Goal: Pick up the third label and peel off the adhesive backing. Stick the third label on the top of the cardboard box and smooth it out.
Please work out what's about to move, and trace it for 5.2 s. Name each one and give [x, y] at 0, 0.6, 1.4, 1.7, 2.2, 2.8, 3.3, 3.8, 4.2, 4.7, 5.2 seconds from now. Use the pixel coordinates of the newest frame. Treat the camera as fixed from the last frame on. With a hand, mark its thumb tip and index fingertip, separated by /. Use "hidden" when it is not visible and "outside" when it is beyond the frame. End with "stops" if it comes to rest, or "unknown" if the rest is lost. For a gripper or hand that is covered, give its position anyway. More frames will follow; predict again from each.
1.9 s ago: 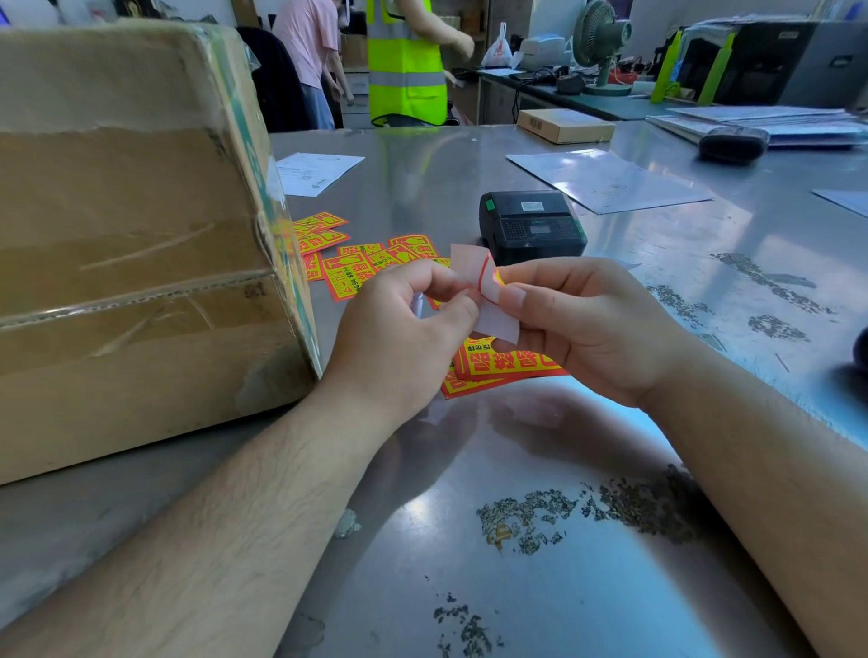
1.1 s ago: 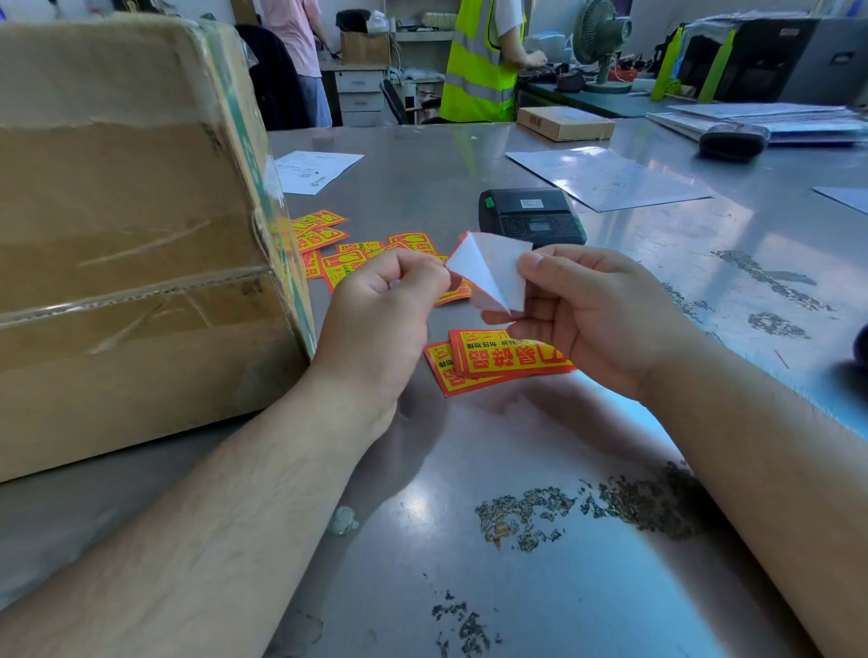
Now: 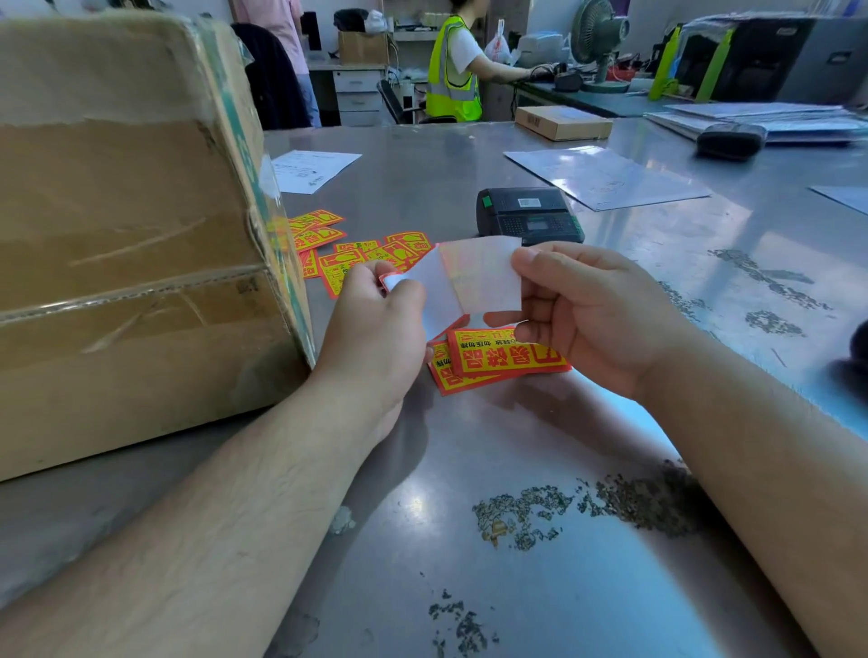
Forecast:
red and yellow fragile label: [481, 274] [488, 260] [505, 257] [483, 268] [498, 280] [482, 265] [483, 261] [480, 225] [3, 179] hidden hidden
white backing paper: [430, 292] [408, 275] [375, 283] [390, 271] [403, 284] [419, 299] [413, 299] hidden hidden hidden hidden
left hand: [410, 283]/[408, 267] [420, 243]/[420, 266] [386, 281]/[398, 240] [436, 224]/[441, 234] [485, 254]/[473, 301] [418, 217]/[451, 283] [419, 224]/[426, 301] [435, 196]/[442, 282] unknown
right hand: [513, 259]/[503, 276] [539, 244]/[510, 243] [544, 248]/[530, 250] [526, 257]/[535, 280] [506, 258]/[503, 289] [526, 231]/[505, 257] [520, 247]/[525, 277] [538, 196]/[542, 250] [194, 117]/[292, 270] unknown

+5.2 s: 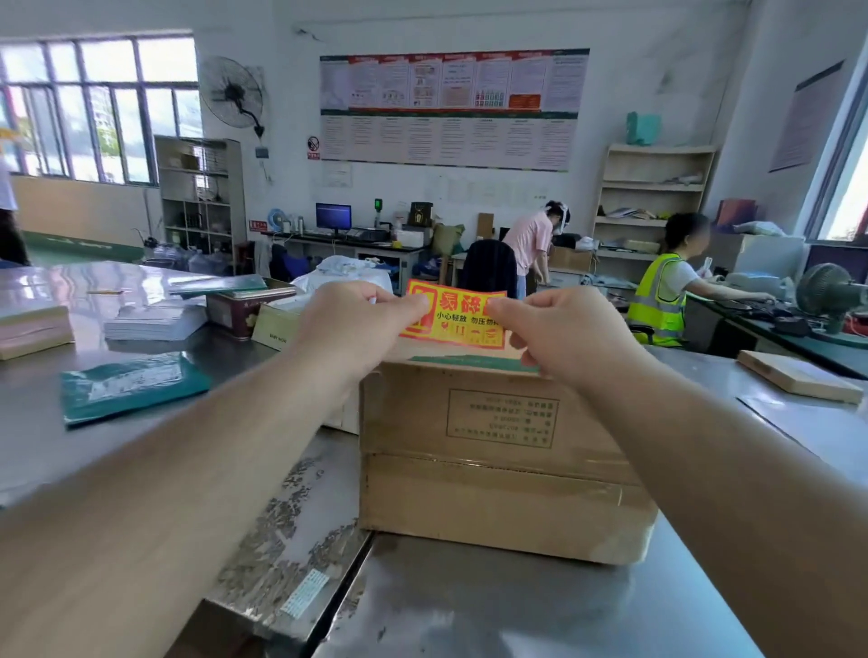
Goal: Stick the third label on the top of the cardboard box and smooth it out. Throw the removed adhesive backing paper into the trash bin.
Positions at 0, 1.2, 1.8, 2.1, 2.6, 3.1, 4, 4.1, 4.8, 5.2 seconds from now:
red and yellow fragile label: [456, 315] [441, 328] [441, 336] [440, 337] [439, 338] [439, 339] [426, 340] stops
white backing paper: hidden hidden hidden hidden hidden hidden hidden hidden [367, 440] [300, 523]
left hand: [427, 288]/[415, 317] [423, 308]/[402, 319] [427, 324]/[397, 324] [425, 325]/[395, 324] [424, 327]/[390, 326] [421, 326]/[392, 318] [378, 305]/[398, 329] [364, 327]/[388, 345] [357, 395]/[403, 408] [311, 530]/[298, 447]
right hand: [490, 295]/[498, 335] [459, 329]/[479, 340] [453, 333]/[473, 348] [451, 336]/[471, 349] [450, 337]/[469, 348] [452, 338]/[470, 347] [460, 316]/[476, 344] [456, 333]/[473, 358] [477, 431]/[480, 473] [382, 517]/[389, 566]

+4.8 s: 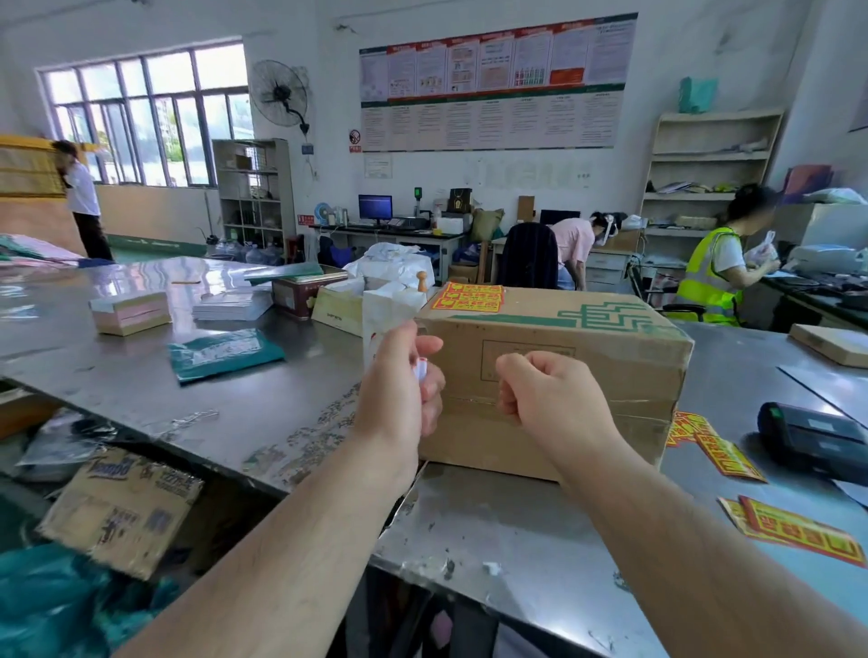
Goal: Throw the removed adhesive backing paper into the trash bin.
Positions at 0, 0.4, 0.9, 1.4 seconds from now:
white backing paper: [420, 368] [373, 428] [223, 631] outside
left hand: [413, 333]/[447, 346] [381, 431]/[369, 375] [225, 633]/[227, 600] outside
right hand: [504, 361]/[507, 395] [432, 422]/[438, 457] [310, 576]/[308, 598] outside

